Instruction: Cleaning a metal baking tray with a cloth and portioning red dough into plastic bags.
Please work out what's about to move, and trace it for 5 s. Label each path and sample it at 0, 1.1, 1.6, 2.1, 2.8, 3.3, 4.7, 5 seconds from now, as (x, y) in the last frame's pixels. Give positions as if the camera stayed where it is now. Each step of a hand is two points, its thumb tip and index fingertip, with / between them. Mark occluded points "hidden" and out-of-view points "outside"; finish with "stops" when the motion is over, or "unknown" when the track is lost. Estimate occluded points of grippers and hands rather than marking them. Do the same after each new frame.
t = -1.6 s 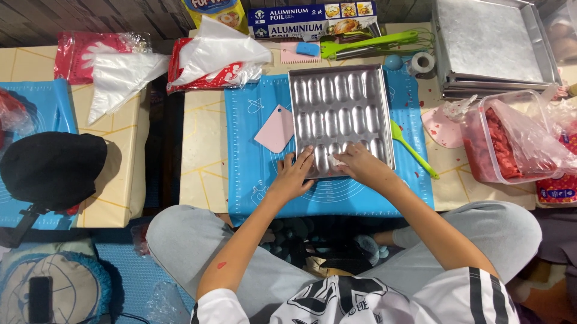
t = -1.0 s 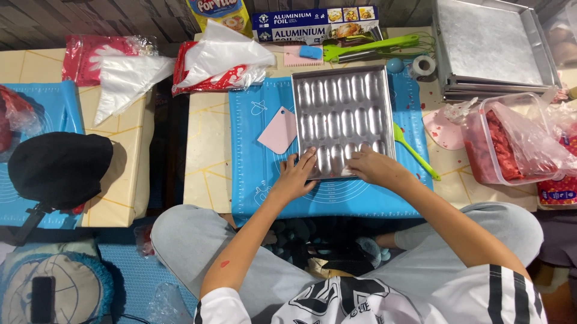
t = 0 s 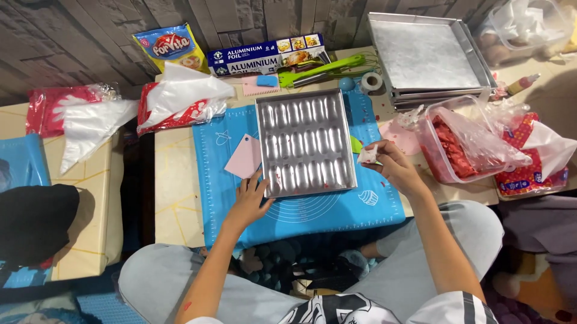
small stained white cloth: (368, 156) (323, 193) (345, 173) (337, 175) (331, 182) (348, 167) (346, 167) (337, 184)
right hand: (371, 157)/(365, 152) (329, 196)/(324, 197) (349, 179)/(338, 168) (339, 184)/(341, 176) (335, 184)/(337, 177) (348, 173)/(349, 159) (346, 173)/(345, 163) (336, 191)/(340, 184)

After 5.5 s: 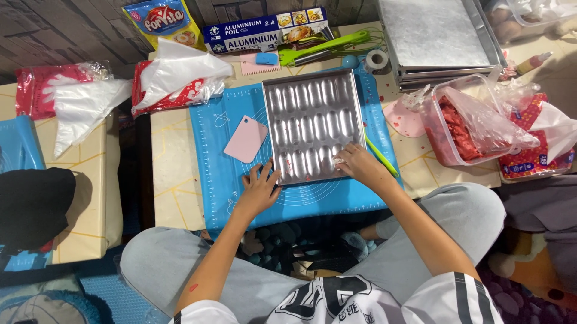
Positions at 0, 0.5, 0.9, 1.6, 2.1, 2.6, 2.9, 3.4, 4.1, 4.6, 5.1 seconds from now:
small stained white cloth: (339, 162) (331, 164) (358, 141) (347, 161) (329, 176) (341, 145) (316, 150) (314, 172) (306, 121) (290, 129) (293, 147)
right hand: (336, 166)/(341, 160) (328, 172)/(332, 162) (365, 139)/(357, 134) (352, 163)/(349, 152) (330, 180)/(330, 175) (342, 146)/(342, 143) (313, 152)/(314, 146) (315, 178)/(316, 177) (305, 122)/(304, 116) (287, 127)/(291, 123) (296, 151)/(299, 148)

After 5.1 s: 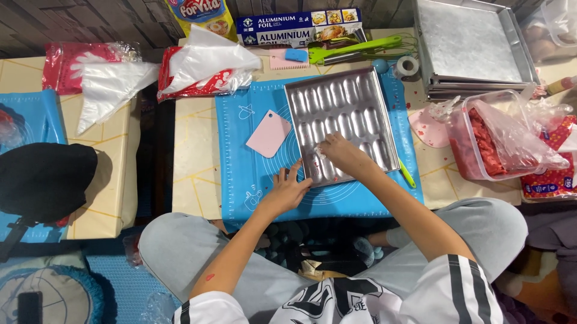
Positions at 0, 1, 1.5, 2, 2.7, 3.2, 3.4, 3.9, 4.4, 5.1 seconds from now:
small stained white cloth: (320, 149) (344, 169) (348, 173) (331, 179) (370, 162) (380, 153) (378, 157) (343, 173) (347, 176) (364, 165)
right hand: (323, 153)/(326, 151) (347, 169)/(346, 164) (352, 175)/(350, 169) (339, 185)/(333, 183) (377, 167)/(369, 161) (383, 155)/(388, 150) (374, 163)/(375, 153) (346, 175)/(344, 172) (357, 178)/(354, 175) (367, 171)/(364, 158)

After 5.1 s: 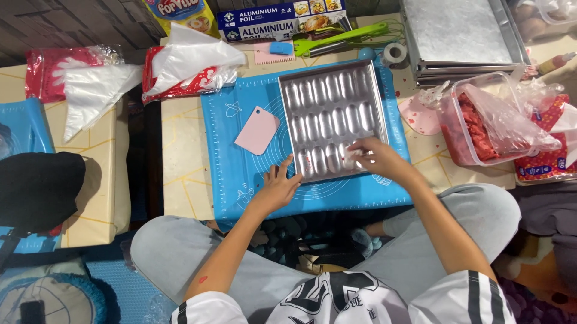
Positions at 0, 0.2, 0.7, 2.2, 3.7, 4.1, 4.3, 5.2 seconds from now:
small stained white cloth: (352, 155) (340, 161) (335, 163) (334, 165) (285, 75) (290, 95) (289, 101) (298, 140)
right hand: (355, 160)/(351, 147) (341, 167)/(342, 161) (337, 166)/(333, 156) (332, 170)/(333, 163) (290, 87)/(287, 78) (291, 99)/(292, 92) (289, 104)/(290, 98) (299, 143)/(301, 136)

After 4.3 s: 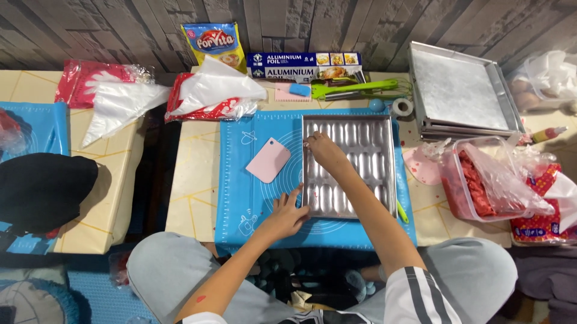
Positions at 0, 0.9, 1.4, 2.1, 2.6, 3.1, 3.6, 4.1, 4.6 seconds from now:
small stained white cloth: (307, 143) (311, 179) (312, 197) (326, 213) (341, 215) (375, 190) (352, 203) (365, 210) (431, 195)
right hand: (306, 146)/(308, 141) (312, 183)/(315, 177) (315, 205)/(315, 196) (333, 220)/(330, 218) (346, 222)/(346, 217) (377, 198)/(376, 186) (347, 206)/(348, 197) (369, 214)/(366, 212) (430, 198)/(435, 193)

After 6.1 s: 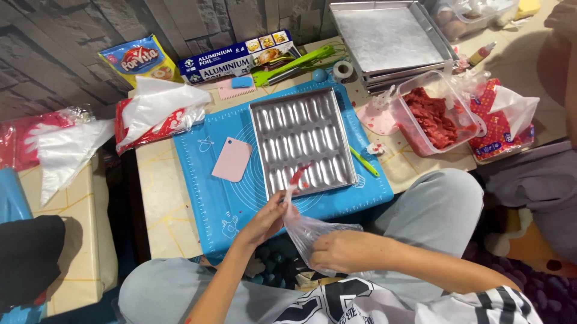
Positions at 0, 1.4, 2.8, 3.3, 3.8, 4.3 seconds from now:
clear piping bag with red residue: (311, 229) (307, 224) (166, 193) (227, 207) (375, 179) (389, 191)
clear plastic tub of red dough: (433, 115) (400, 133) (404, 135) stops
pink plastic dough scraper: (232, 159) (232, 159) (238, 151) (412, 116) (430, 116) (428, 113)
left hand: (281, 201)/(293, 193) (279, 191)/(283, 179) (88, 205)/(84, 194) (168, 180)/(152, 163) (356, 159)/(365, 142) (387, 166)/(397, 145)
right hand: (314, 270)/(316, 264) (350, 158)/(352, 151) (236, 153)/(230, 147) (428, 108)/(438, 97) (437, 107)/(446, 102) (442, 111)/(444, 89)

